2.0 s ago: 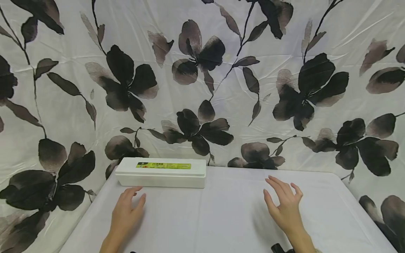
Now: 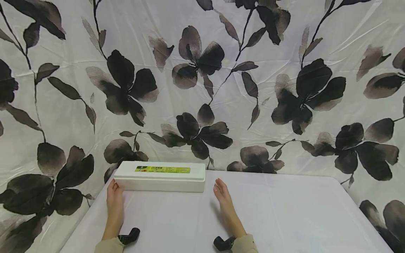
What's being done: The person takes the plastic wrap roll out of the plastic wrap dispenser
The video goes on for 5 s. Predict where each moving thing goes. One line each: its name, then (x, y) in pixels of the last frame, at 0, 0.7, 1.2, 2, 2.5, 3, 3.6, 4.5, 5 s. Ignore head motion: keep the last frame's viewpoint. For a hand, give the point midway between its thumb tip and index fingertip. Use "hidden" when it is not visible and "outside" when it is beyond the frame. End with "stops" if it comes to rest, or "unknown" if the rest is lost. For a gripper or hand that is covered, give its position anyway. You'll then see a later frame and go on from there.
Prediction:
white plastic wrap dispenser box: (161, 183) (161, 183) (160, 183) (164, 187) (166, 189) (169, 192) (175, 197) (187, 203) (195, 205)
white dispenser lid with green label: (161, 170) (161, 170) (162, 170) (165, 174) (167, 176) (170, 178) (176, 183) (188, 189) (195, 190)
left hand: (113, 180) (113, 180) (113, 181) (115, 186) (116, 189) (119, 192) (123, 195) (135, 201) (141, 203)
right hand: (211, 181) (196, 190) (199, 190) (206, 190) (209, 192) (213, 194) (219, 200) (234, 207) (242, 208)

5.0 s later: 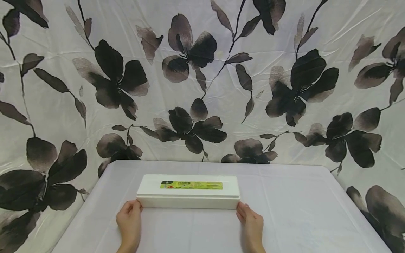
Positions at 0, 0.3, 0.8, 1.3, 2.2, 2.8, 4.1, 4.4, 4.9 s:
white plastic wrap dispenser box: (189, 200) (194, 201) (204, 204) (214, 205) (223, 202) stops
white dispenser lid with green label: (190, 186) (194, 187) (205, 189) (215, 191) (224, 188) stops
left hand: (135, 200) (140, 201) (149, 204) (159, 207) (168, 201) (168, 199) (165, 201) (166, 199) (174, 190)
right hand: (236, 201) (242, 203) (253, 205) (263, 207) (270, 206) (269, 204) (271, 203) (274, 197) (262, 177)

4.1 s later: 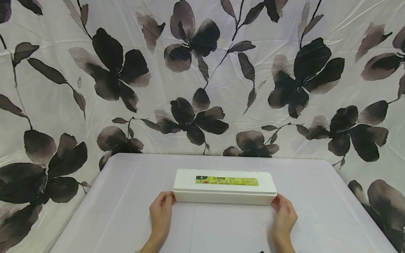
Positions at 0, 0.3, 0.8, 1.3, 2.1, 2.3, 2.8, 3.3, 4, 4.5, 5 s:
left hand: (167, 193) (168, 191) (176, 183) (178, 181) stops
right hand: (272, 194) (276, 189) (264, 168) (245, 153) (208, 176) (207, 180) stops

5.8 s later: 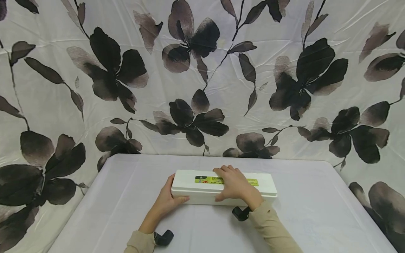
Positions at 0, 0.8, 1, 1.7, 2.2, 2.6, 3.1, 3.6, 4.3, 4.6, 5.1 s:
white dispenser lid with green label: (225, 181) (225, 182) (225, 182) (225, 181) (225, 178) (225, 178) (227, 176) (231, 175) (238, 177) (244, 179) (252, 182)
right hand: (208, 184) (213, 184) (213, 184) (214, 183) (215, 180) (214, 179) (215, 179) (218, 178) (223, 180) (229, 182) (236, 183)

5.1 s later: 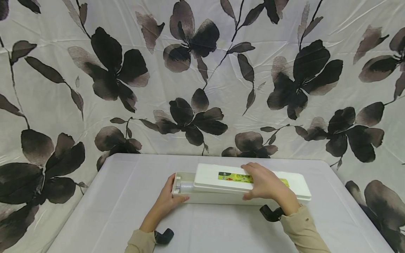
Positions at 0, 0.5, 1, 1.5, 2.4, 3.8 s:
white dispenser lid with green label: (251, 179) (261, 181) (270, 183) (285, 187) (306, 193) (328, 195)
right hand: (235, 181) (244, 181) (252, 183) (265, 186) (286, 190) (312, 192)

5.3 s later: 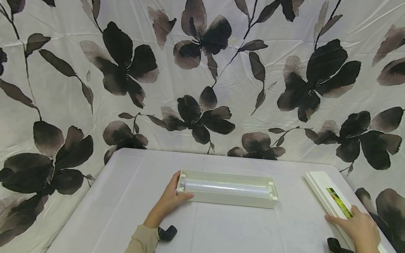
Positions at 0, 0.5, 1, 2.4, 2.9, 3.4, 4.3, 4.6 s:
right hand: (332, 214) (337, 216) (338, 217) (341, 208) (342, 200) (335, 189) (308, 171) (300, 167)

